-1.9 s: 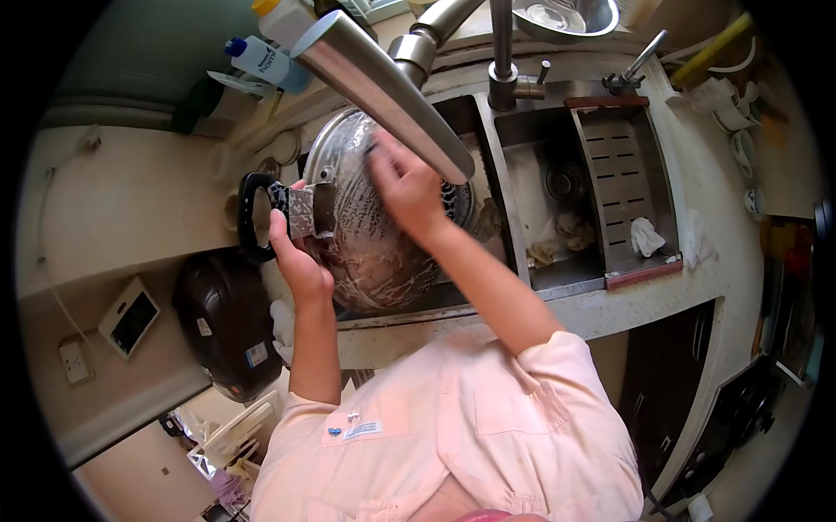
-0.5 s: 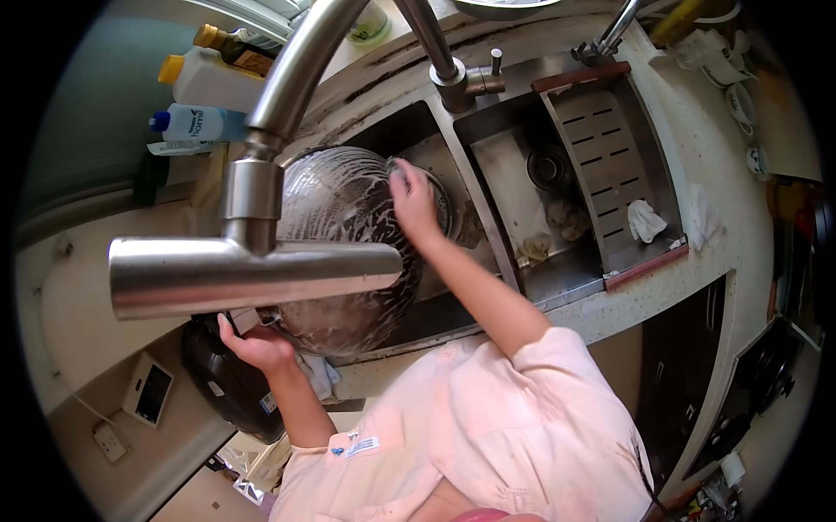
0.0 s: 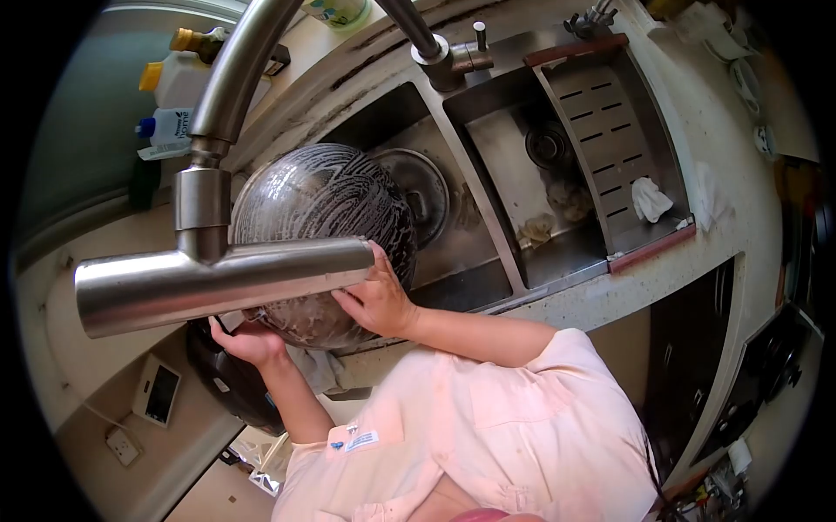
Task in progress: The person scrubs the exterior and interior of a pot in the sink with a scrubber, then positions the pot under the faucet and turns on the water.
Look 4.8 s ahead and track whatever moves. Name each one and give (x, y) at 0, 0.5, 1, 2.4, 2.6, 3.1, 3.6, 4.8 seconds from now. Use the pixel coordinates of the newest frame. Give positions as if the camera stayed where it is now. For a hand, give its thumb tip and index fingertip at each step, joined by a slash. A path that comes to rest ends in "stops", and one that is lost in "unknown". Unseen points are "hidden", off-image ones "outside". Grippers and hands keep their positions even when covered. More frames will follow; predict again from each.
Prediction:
large steel pot with black handles: (327, 228) (324, 277) (314, 294) (307, 289) (308, 287) (281, 285) (268, 300) (272, 306)
steel wool scrubber: (382, 175) (380, 193) (413, 204) hidden hidden (365, 201) (231, 228) (226, 288)
left hand: (210, 317)/(215, 288) (211, 326)/(216, 298) (208, 337)/(211, 313) (209, 335)/(216, 302) (209, 336)/(216, 302) (203, 331)/(215, 295) (203, 324)/(214, 291) (216, 329)/(224, 296)
right hand: (348, 268)/(340, 238) (384, 203)/(385, 189) (416, 210)/(412, 199) (411, 222)/(414, 208) (410, 212)/(410, 204) (359, 212)/(359, 194) (234, 237)/(230, 229) (237, 295)/(224, 275)

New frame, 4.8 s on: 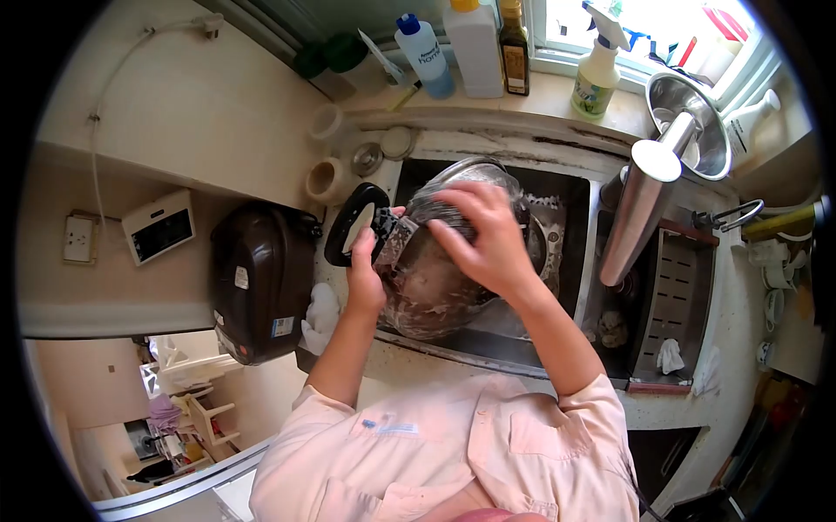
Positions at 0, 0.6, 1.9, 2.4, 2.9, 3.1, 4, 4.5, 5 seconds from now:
large steel pot with black handles: (444, 254) (443, 241) (432, 243) (427, 236) (436, 242) (456, 237) (461, 256) (456, 256) (449, 242)
steel wool scrubber: (441, 209) hidden (480, 233) (517, 250) (424, 268) (414, 260) (465, 295) (512, 299) (483, 292)
left hand: (364, 229)/(395, 210) (353, 227)/(379, 204) (351, 195)/(384, 184) (348, 197)/(370, 186) (376, 204)/(393, 199) (399, 205)/(409, 204) (413, 197)/(428, 195) (394, 190)/(406, 184) (387, 205)/(374, 193)
right hand: (447, 223)/(451, 199) (512, 256)/(515, 245) (498, 253)/(486, 226) (516, 250)/(515, 240) (430, 296)/(413, 271) (422, 283)/(411, 264) (459, 312)/(452, 291) (512, 304)/(514, 287) (515, 261)/(521, 253)

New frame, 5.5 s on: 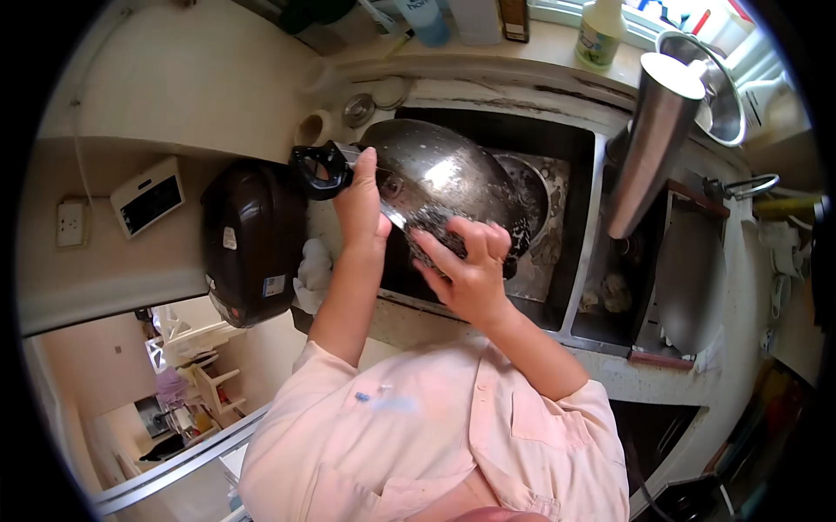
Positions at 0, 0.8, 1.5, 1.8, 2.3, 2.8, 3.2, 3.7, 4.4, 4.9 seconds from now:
large steel pot with black handles: (441, 192) (436, 193) (428, 196) (424, 195) (412, 205) (426, 201) (430, 203) (442, 189) (454, 193) (464, 195)
steel wool scrubber: (438, 232) (512, 209) hidden hidden hidden (473, 206) (471, 201) (468, 194) (529, 182) (531, 132)
left hand: (370, 149)/(362, 147) (356, 149)/(353, 145) (345, 148)/(351, 142) (334, 152)/(344, 144) (332, 159)/(343, 149) (355, 165)/(356, 138) (354, 168)/(354, 148) (367, 176)/(363, 152) (369, 209)/(363, 179) (383, 215)/(382, 183)
right hand: (431, 264)/(432, 234) (506, 208)/(514, 200) (511, 205)/(512, 200) (507, 199)/(511, 193) (493, 199)/(499, 187) (473, 235)/(483, 207) (501, 194)/(507, 181) (478, 222)/(487, 187) (529, 187)/(530, 182) (545, 135)/(539, 132)

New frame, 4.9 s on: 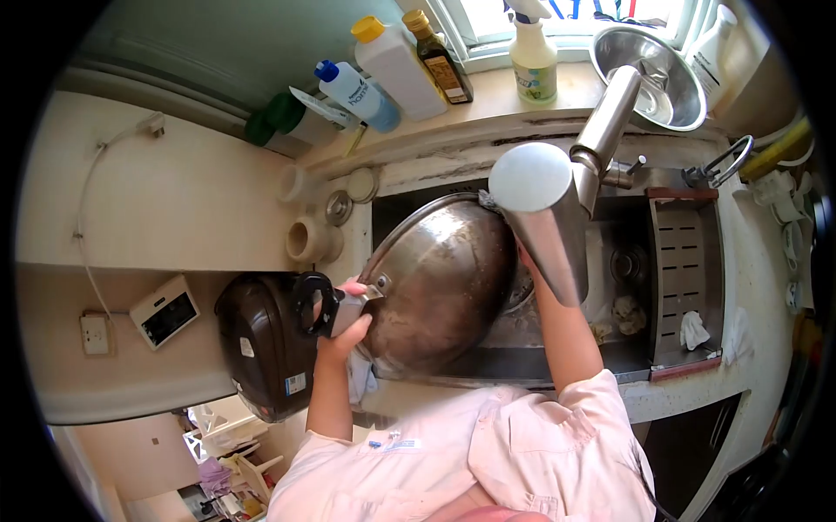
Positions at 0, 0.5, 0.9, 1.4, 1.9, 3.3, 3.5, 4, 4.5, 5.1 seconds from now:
large steel pot with black handles: (435, 284) (458, 287) (443, 322) (423, 314) (405, 276) (416, 273) (420, 273) (416, 269) (417, 271) (433, 281)
steel wool scrubber: (489, 201) (555, 247) (549, 339) (507, 265) (499, 266) (451, 254) (417, 199) (497, 236) (408, 284) (494, 283)
left hand: (367, 319)/(359, 291) (384, 303)/(392, 271) (357, 307)/(346, 242) (349, 315)/(308, 272) (344, 296)/(304, 245) (379, 301)/(356, 257) (376, 297)/(346, 250) (374, 301)/(346, 254) (380, 307)/(355, 267) (391, 318)/(358, 267)
right hand: (501, 201)/(496, 198) (557, 265)/(563, 243) (546, 347)/(542, 327) (504, 270)/(511, 250) (493, 269)/(494, 253) (453, 245)/(466, 241) (401, 217)/(416, 198) (500, 255)/(495, 238) (413, 295)/(406, 271) (491, 287)/(491, 274)

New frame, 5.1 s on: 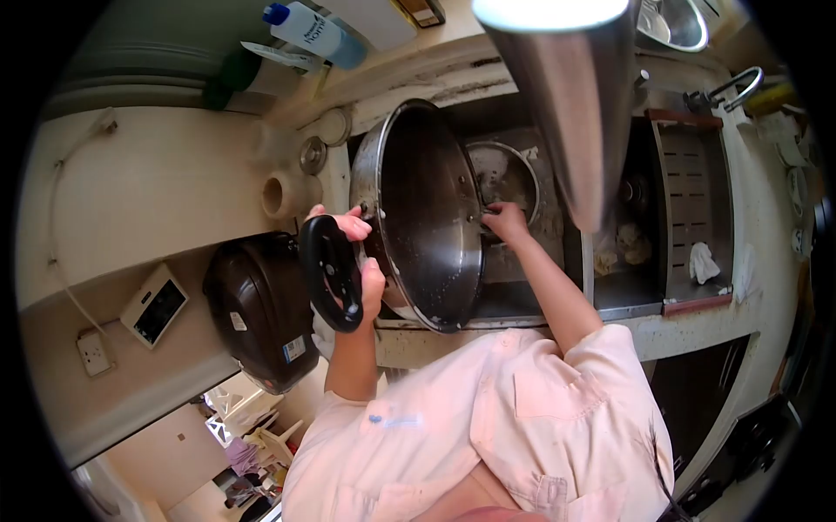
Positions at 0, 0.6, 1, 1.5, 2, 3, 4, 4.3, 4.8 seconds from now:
large steel pot with black handles: (418, 215) (427, 218) (426, 208) (440, 218) (439, 216) (424, 203) (412, 205) (410, 218) (429, 231)
steel wool scrubber: (489, 214) (514, 189) (388, 235) (417, 272) (443, 305) (460, 159) (495, 184) (384, 178) (504, 247)
left hand: (375, 264)/(327, 211) (369, 259)/(313, 198) (363, 253)/(304, 192) (388, 254)/(333, 187) (377, 243)/(322, 177) (364, 236)/(318, 181) (360, 242)/(303, 190) (359, 236)/(303, 192) (372, 243)/(315, 192)
right hand: (486, 219)/(485, 204) (508, 211)/(505, 200) (397, 252)/(387, 224) (497, 200)/(507, 187) (459, 315)/(431, 296) (469, 144)/(465, 135) (496, 189)/(496, 180) (401, 181)/(397, 155) (499, 249)/(501, 242)

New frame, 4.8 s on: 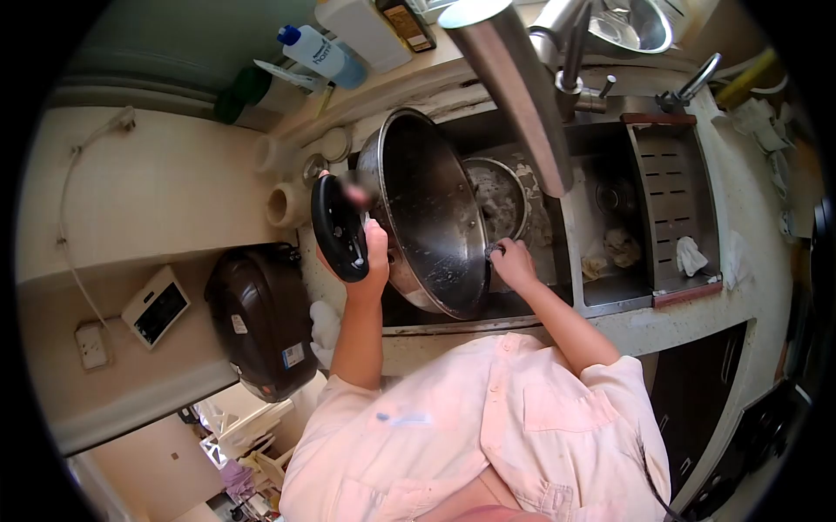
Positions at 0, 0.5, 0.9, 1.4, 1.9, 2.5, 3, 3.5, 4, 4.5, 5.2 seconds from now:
large steel pot with black handles: (422, 215) (438, 242) (420, 277) (332, 407) (349, 385) (375, 439) (340, 466) (417, 452) (665, 293) (652, 256) (669, 332)
steel wool scrubber: (495, 251) (490, 255) (485, 259) (477, 265) (477, 265) (477, 265) (477, 265) hidden hidden hidden hidden
left hand: (373, 227)/(325, 181) (435, 255)/(390, 183) (359, 325)/(282, 271) (202, 393)/(136, 369) (209, 388)/(149, 349) (184, 326)/(166, 296) (152, 276)/(141, 272) (248, 347)/(230, 306) (516, 271)/(492, 229) (488, 245)/(484, 222) (538, 73)/outside
right hand: (490, 255)/(493, 250) (447, 275)/(448, 276) (444, 282)/(443, 280) (485, 228)/(479, 230) (452, 304)/(441, 307) (507, 343)/(496, 336) (436, 349)/(423, 344) (578, 365)/(573, 360) (701, 310)/(695, 298) (692, 283)/(689, 271) (623, 112)/(632, 85)

